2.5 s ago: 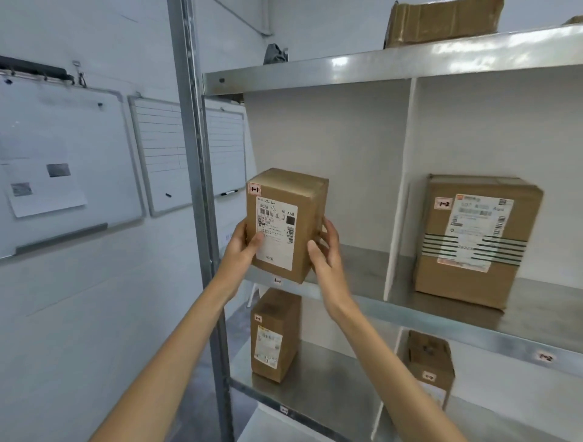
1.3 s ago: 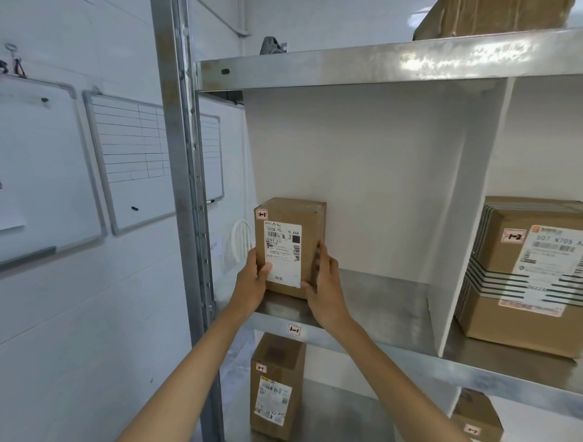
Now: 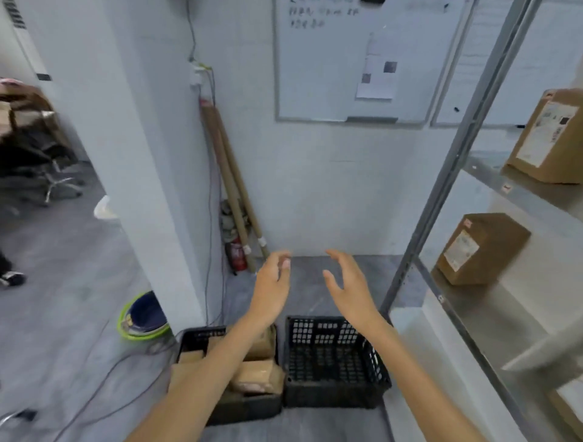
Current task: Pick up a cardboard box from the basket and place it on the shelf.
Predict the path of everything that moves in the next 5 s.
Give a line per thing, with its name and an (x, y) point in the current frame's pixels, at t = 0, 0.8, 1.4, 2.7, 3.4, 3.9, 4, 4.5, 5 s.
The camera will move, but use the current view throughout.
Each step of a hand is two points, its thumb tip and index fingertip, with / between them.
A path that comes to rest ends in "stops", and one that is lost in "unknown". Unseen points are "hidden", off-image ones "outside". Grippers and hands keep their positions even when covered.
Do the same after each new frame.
cardboard box with red Chinese characters: (186, 376) (186, 376) (186, 376) (196, 373) (188, 306) (172, 241) (171, 239) (174, 219) (184, 223)
left hand: (289, 259)/(292, 254) (98, 328)/(111, 322) (80, 333)/(92, 333) (179, 365)/(174, 368) (164, 298)/(167, 312) (157, 240)/(154, 248) (156, 235)/(159, 244) (147, 216)/(164, 210) (159, 223)/(187, 219)
right hand: (324, 269)/(326, 249) (193, 324)/(190, 309) (172, 329)/(168, 323) (222, 355)/(224, 368) (220, 295)/(223, 299) (221, 235)/(219, 235) (223, 222)/(220, 230) (227, 215)/(236, 209) (237, 206)/(245, 197)

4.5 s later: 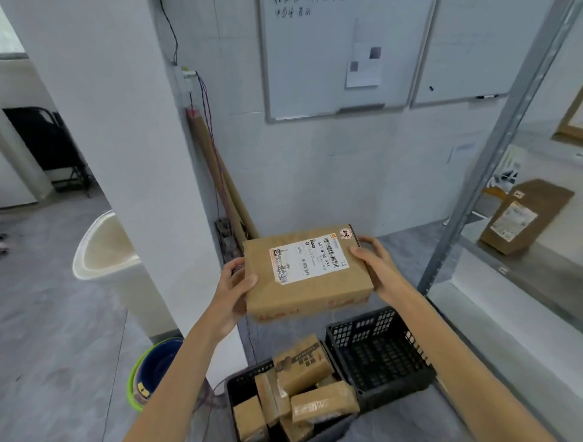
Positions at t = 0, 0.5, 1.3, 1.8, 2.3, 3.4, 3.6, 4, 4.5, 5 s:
cardboard box with red Chinese characters: (307, 272) (327, 273) (490, 253) outside outside hidden hidden hidden hidden hidden
left hand: (261, 276)/(253, 260) (287, 282)/(282, 264) (455, 275)/(441, 245) outside outside unknown
right hand: (348, 247)/(353, 237) (370, 235)/(370, 221) (508, 261)/(550, 238) outside outside unknown

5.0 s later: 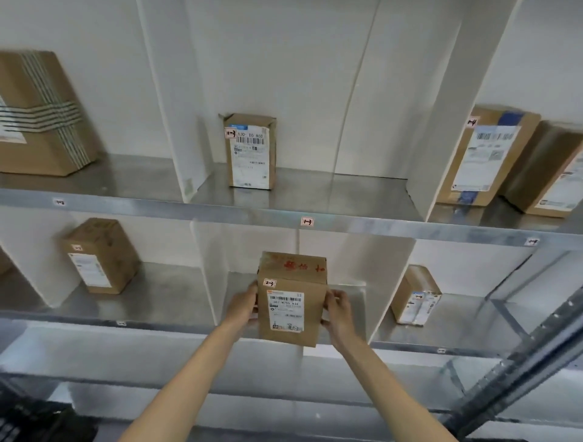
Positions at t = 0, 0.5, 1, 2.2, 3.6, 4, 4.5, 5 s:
cardboard box with red Chinese characters: (291, 299) (281, 280) (270, 276) (260, 263) (201, 371) hidden hidden hidden
left hand: (257, 283)/(270, 298) (249, 278)/(262, 282) (239, 273)/(254, 278) (227, 258)/(250, 267) unknown
right hand: (326, 290)/(323, 295) (307, 284)/(300, 281) (297, 282)/(277, 295) (307, 268)/(305, 277) outside outside outside outside

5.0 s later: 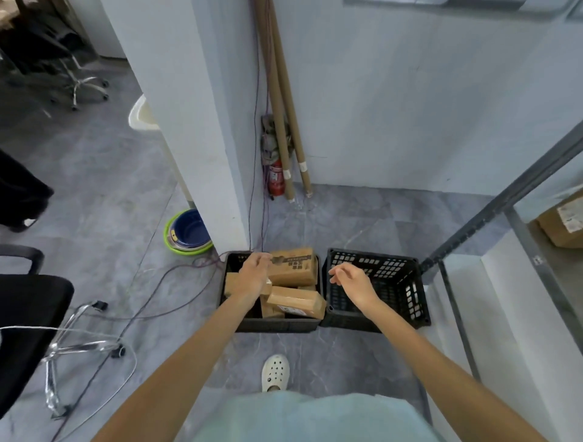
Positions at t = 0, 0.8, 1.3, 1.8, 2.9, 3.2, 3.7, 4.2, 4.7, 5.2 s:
long cardboard box marked 7022: (297, 303) (297, 303) (300, 302) (292, 305) (336, 118) (339, 108) (371, 107) (442, 131) (514, 181) outside
left hand: (266, 257)/(275, 259) (280, 238)/(285, 240) (288, 265)/(291, 265) (282, 285)/(286, 282) (334, 120)/(316, 117) (340, 116)/(316, 97) (334, 87)/(329, 91) (418, 128)/(410, 135) (485, 189)/(489, 153) outside
right hand: (338, 270)/(329, 275) (322, 259)/(319, 264) (310, 290)/(313, 277) (309, 304)/(310, 284) (380, 129)/(361, 140) (387, 130)/(383, 129) (451, 93)/(437, 99) (510, 102)/(569, 115) outside outside

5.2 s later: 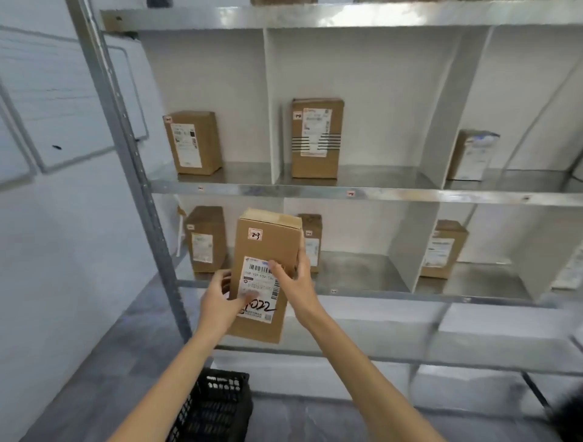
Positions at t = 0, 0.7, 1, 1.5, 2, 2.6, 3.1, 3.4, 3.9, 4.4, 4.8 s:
long cardboard box marked 7022: (264, 276) (532, 311) outside (566, 287) (531, 254) (520, 251) (510, 250) (508, 250) (507, 250) (515, 245) (513, 242)
left hand: (259, 290)/(238, 271) (518, 321)/(492, 301) (581, 326)/(550, 306) (550, 290)/(526, 278) (516, 259)/(506, 248) (499, 247)/(509, 251) (484, 240)/(484, 250) (483, 236)/(480, 251) (482, 238)/(481, 249) (484, 240)/(478, 249) (478, 249)/(473, 259)
right hand: (266, 259)/(297, 229) (553, 298)/(564, 279) outside outside (546, 256)/(550, 249) (534, 263)/(533, 249) (525, 254)/(528, 239) (523, 250)/(526, 234) (522, 253)/(525, 237) (527, 243)/(526, 246) (531, 256)/(525, 255)

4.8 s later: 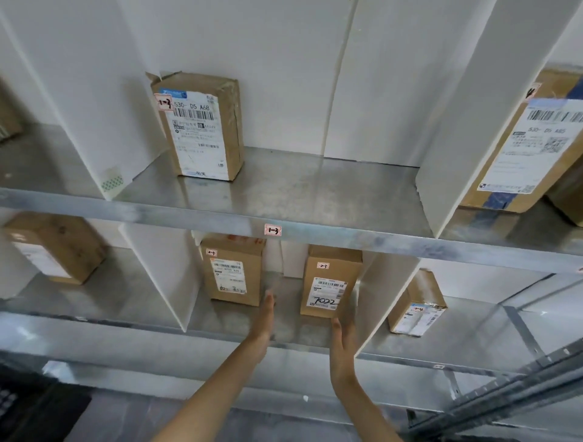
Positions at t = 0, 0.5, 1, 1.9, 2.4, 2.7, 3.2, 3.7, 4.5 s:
left hand: (271, 286)/(281, 293) (110, 334)/(138, 324) outside unknown
right hand: (331, 312)/(336, 304) (182, 334)/(183, 318) outside outside outside outside outside outside outside

